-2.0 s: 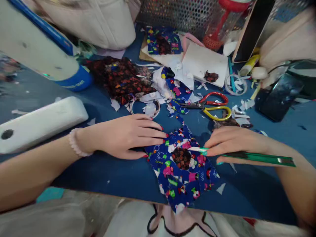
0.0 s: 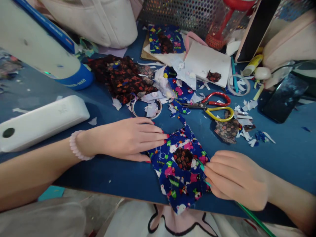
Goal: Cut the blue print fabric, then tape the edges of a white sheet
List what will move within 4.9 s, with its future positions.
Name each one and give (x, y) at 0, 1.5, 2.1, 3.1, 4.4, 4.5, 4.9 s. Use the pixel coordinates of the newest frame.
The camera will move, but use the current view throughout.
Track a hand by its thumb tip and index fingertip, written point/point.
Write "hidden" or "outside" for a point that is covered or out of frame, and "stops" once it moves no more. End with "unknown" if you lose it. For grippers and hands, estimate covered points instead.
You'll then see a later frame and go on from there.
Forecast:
green craft knife: (236, 201) (239, 198) (243, 188) (244, 188) (243, 191) (244, 190) (253, 179)
right hand: (204, 179)/(204, 177) (205, 179)/(205, 176) (208, 168)/(211, 177) (211, 170)/(208, 174) (209, 176)/(209, 175) (208, 172)/(208, 174) (223, 171)/(211, 170)

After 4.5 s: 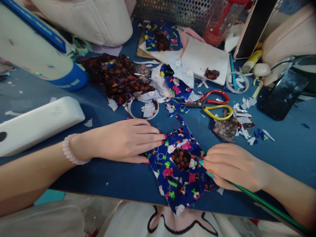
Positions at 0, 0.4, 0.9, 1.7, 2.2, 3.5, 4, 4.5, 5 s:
green craft knife: (243, 190) (252, 179) (238, 149) (239, 143) (239, 139) (239, 139) (219, 153) (209, 153) (208, 157)
left hand: (150, 159)/(163, 145) (150, 159)/(163, 144) (150, 159)/(163, 144) (150, 160)/(162, 144) (150, 160)/(163, 144) (152, 163)/(163, 146) (151, 173)/(161, 154) (152, 165)/(161, 152) (153, 164)/(162, 151)
right hand: (207, 172)/(207, 174) (221, 172)/(210, 170) (219, 156)/(211, 158) (222, 153)/(212, 153) (218, 148)/(212, 151) (216, 146)/(207, 145) (204, 154)/(188, 149) (201, 152)/(184, 148) (199, 165)/(182, 151)

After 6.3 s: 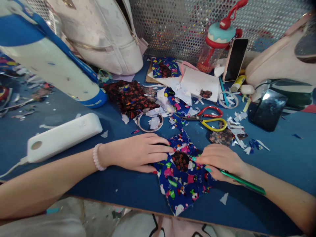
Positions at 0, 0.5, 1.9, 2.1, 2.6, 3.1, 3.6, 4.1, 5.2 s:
green craft knife: (226, 173) (227, 184) (211, 170) (212, 169) (210, 167) stops
left hand: (158, 171)/(165, 161) (158, 171)/(165, 160) (158, 172)/(166, 162) (158, 172)/(166, 161) (158, 171)/(165, 161) (158, 171)/(165, 160) (162, 156)/(170, 140) (165, 142)/(174, 130) (165, 142)/(175, 134)
right hand: (207, 166)/(196, 163) (206, 172)/(195, 169) (199, 165)/(193, 159) (200, 164)/(192, 159) (199, 164)/(193, 159) (199, 163)/(193, 159) (200, 163)/(193, 158) (199, 165)/(193, 160) (198, 162)/(192, 159)

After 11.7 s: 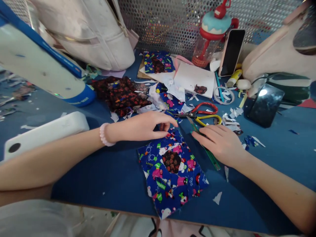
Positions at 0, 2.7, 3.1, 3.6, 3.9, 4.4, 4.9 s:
green craft knife: (203, 144) (184, 154) stops
red and yellow scissors: (198, 114) (198, 114) (198, 114) (201, 116) (205, 123) (209, 146) (191, 173)
blue print fabric with dark center patch: (171, 172) (176, 182) (173, 187) (172, 179) (173, 178) (172, 185) (168, 195)
left hand: (167, 133)/(177, 128) (182, 180)/(184, 163) (171, 160)/(168, 164) (171, 139)/(165, 146) (172, 145)/(166, 143) (166, 146)/(160, 142) (165, 159)/(160, 152)
right hand: (200, 137)/(193, 135) (192, 168)/(182, 167) (182, 168)/(172, 172) (213, 121)/(204, 115) (213, 129)/(212, 124) (202, 160)/(201, 146) (171, 188)/(185, 171)

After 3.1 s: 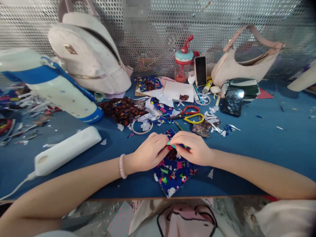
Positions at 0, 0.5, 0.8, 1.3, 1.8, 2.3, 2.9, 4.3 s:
red and yellow scissors: (187, 115) (188, 116) (192, 120) (191, 129) (183, 149) (181, 153) (182, 155) (184, 153)
blue print fabric with dark center patch: (173, 166) (171, 162) (172, 161) (171, 163) (168, 165) stops
left hand: (168, 146)/(167, 152) (165, 129)/(162, 138) (166, 133)/(163, 135) (161, 131)/(157, 134) (161, 136)/(159, 138) (160, 138)/(156, 142) (163, 146)/(161, 152) (160, 146)/(156, 155)
right hand: (175, 146)/(169, 149) (197, 118)/(190, 115) (199, 124)/(197, 120) (185, 135)/(187, 132) (169, 157)/(179, 150) (167, 157)/(176, 153) (170, 158)/(178, 154) (170, 167)/(160, 152)

